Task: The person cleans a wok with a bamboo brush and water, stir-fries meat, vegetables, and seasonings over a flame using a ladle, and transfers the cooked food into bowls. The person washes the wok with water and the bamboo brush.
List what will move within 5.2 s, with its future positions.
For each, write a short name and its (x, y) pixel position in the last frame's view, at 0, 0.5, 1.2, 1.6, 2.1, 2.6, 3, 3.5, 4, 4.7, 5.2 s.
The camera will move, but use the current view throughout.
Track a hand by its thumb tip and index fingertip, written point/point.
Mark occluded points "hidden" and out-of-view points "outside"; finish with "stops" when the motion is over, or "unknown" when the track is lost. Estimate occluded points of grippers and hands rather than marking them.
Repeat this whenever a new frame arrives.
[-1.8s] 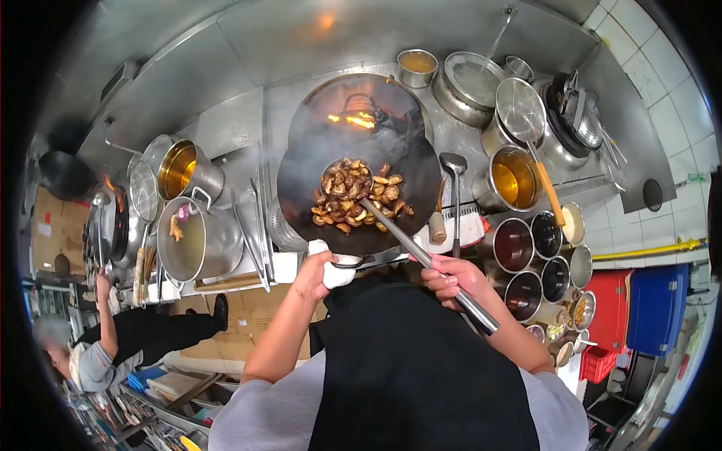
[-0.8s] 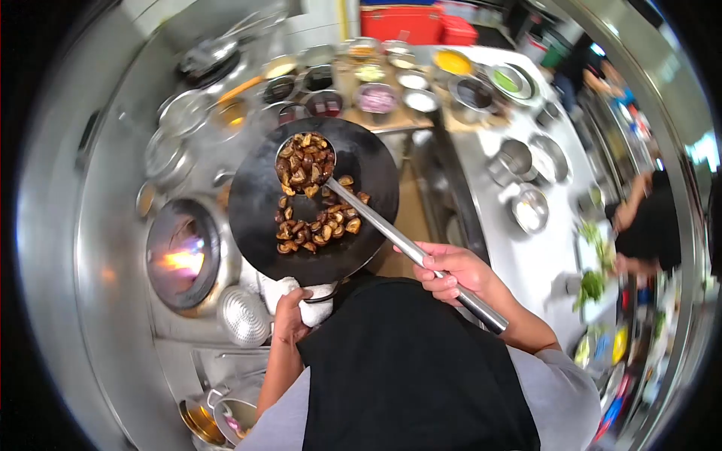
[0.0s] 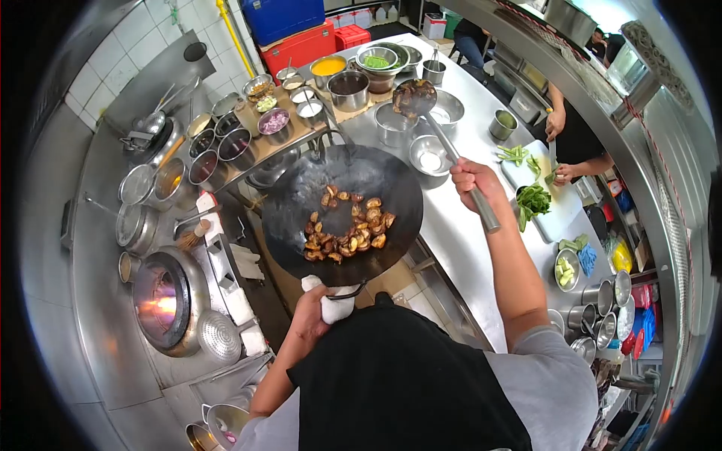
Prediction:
black wok: (342, 214) (288, 232) (285, 231) (283, 233) (256, 204) (288, 221) (300, 225) (304, 215) (299, 219) (291, 228) (271, 207)
long steel ladle: (447, 147) (422, 161) (340, 241) (348, 202) (344, 176) (318, 245) (369, 204) (431, 148) (425, 149) (362, 211) (366, 180)
white cloth: (333, 302) (298, 314) (289, 287) (304, 312) (270, 268) (301, 281) (307, 295) (307, 296) (305, 297) (313, 303) (294, 268)
stir-fried brown mushrooms: (347, 228) (298, 247) (304, 239) (263, 195) (261, 197) (278, 217) (322, 164) (399, 110) (394, 115) stops
left hand: (331, 289)/(340, 280) (297, 303)/(299, 297) (283, 269)/(294, 260) (296, 297)/(301, 291) (265, 255)/(269, 249) (295, 268)/(299, 268) (306, 281)/(313, 280) (303, 283)/(309, 278) (302, 285)/(307, 280) (304, 288)/(308, 283) (285, 253)/(292, 251)
right hand: (460, 161)/(462, 162) (424, 197)/(429, 180) (392, 282)/(377, 256) (385, 265)/(381, 232) (368, 231)/(370, 199) (342, 255)/(329, 252) (409, 220)/(387, 220) (440, 170)/(438, 162) (435, 195)/(441, 164) (395, 268)/(391, 235) (386, 237)/(390, 202)

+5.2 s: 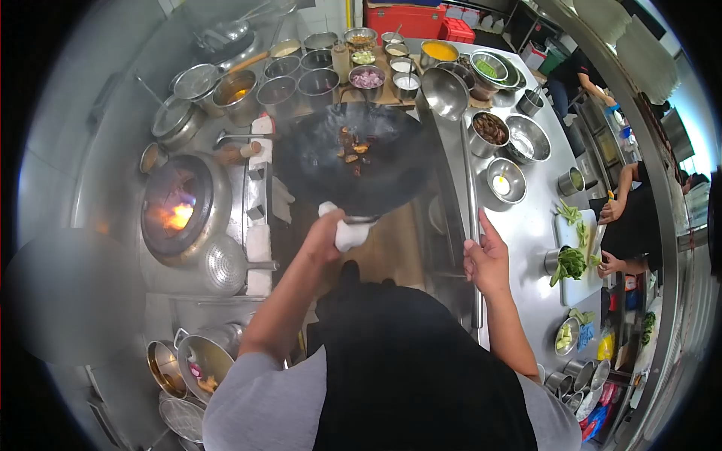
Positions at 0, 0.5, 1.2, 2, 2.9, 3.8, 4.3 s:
black wok: (352, 160) (357, 202) (354, 202) (380, 172) (275, 139) (175, 203) (178, 203)
long steel ladle: (469, 180) (385, 224) (385, 224) (529, 181) (318, 126) (166, 120) (157, 124)
white cloth: (347, 231) (349, 256) (352, 250) (367, 245) (267, 216) (208, 194) (242, 187)
left hand: (346, 212)/(353, 213) (350, 239)/(352, 240) (352, 236)/(350, 236) (369, 227)/(375, 224) (262, 201)/(274, 197) (194, 195)/(198, 190) (242, 181)/(235, 189)
right hand: (466, 242)/(479, 211) (411, 240)/(397, 233) (425, 245)/(407, 239) (521, 214)/(527, 197) (374, 187)/(367, 157) (184, 120)/(174, 116) (170, 126)/(164, 122)

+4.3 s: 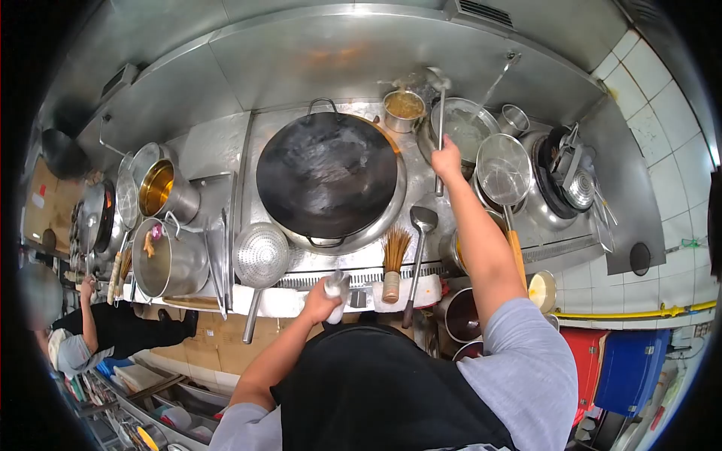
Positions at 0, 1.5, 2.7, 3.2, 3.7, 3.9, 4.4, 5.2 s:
long steel ladle: (440, 124) (384, 180) (486, 168) (410, 200) (430, 251) (426, 258) stops
white cloth: (336, 293) (321, 304) stops
perforated steel skimmer: (262, 256) (262, 256) (213, 161) (340, 175) (221, 195) (236, 248) (253, 258) (253, 258)
bamboo brush: (394, 263) (394, 263) (394, 263) (394, 263) (394, 263) (394, 263) (396, 166) (325, 180)
left hand: (341, 298)/(335, 281) (297, 278)/(277, 253) (223, 253)/(225, 247) (322, 214)/(320, 219) (238, 289)/(216, 272) (251, 314)/(250, 304) (273, 285)/(264, 269) (331, 248)/(326, 247)
right hand: (435, 151)/(444, 135) (384, 226)/(395, 199) (494, 165)/(496, 165) (438, 229)/(432, 212) (421, 285)/(433, 265) (392, 286)/(409, 266) (401, 200)/(414, 173) (333, 187)/(339, 180)

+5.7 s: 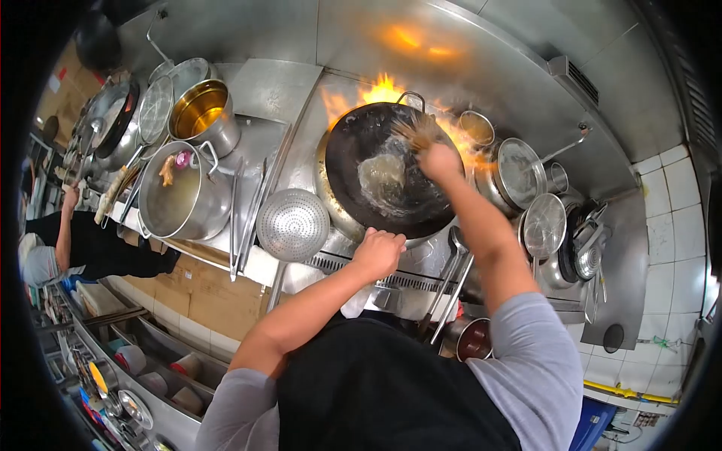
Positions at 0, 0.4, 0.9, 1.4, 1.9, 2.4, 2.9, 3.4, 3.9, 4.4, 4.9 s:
black wok: (393, 169) (394, 170) (398, 170) (391, 174) (395, 169) (435, 209) (386, 178) (413, 185) (416, 184) (411, 187) (418, 193)
long steel ladle: (460, 282) (460, 282) (460, 282) (460, 282) (460, 282) (460, 282) (472, 281) (470, 273) (578, 209) (485, 262) (460, 286)
bamboo brush: (421, 138) (429, 170) (391, 221) (483, 247) (489, 250) (471, 222) (432, 277) stops
left hand: (403, 248)/(397, 247) (403, 247)/(397, 248) (371, 238)/(383, 247) (331, 209)/(335, 213) (326, 167)/(330, 183) (349, 243)/(345, 259) (329, 215)/(332, 222) (375, 245)/(368, 231) (384, 282)/(393, 244) (399, 252)/(396, 247) (384, 279)/(401, 246)
right hand: (419, 159)/(429, 159) (439, 187)/(447, 180) (416, 231)/(411, 216) (475, 279)/(488, 267) (490, 263)/(491, 257) (461, 217)/(463, 219) (428, 307)/(445, 300) (441, 309)/(461, 296) (553, 212)/(564, 207) (446, 300)/(468, 285) (377, 336)/(379, 334)

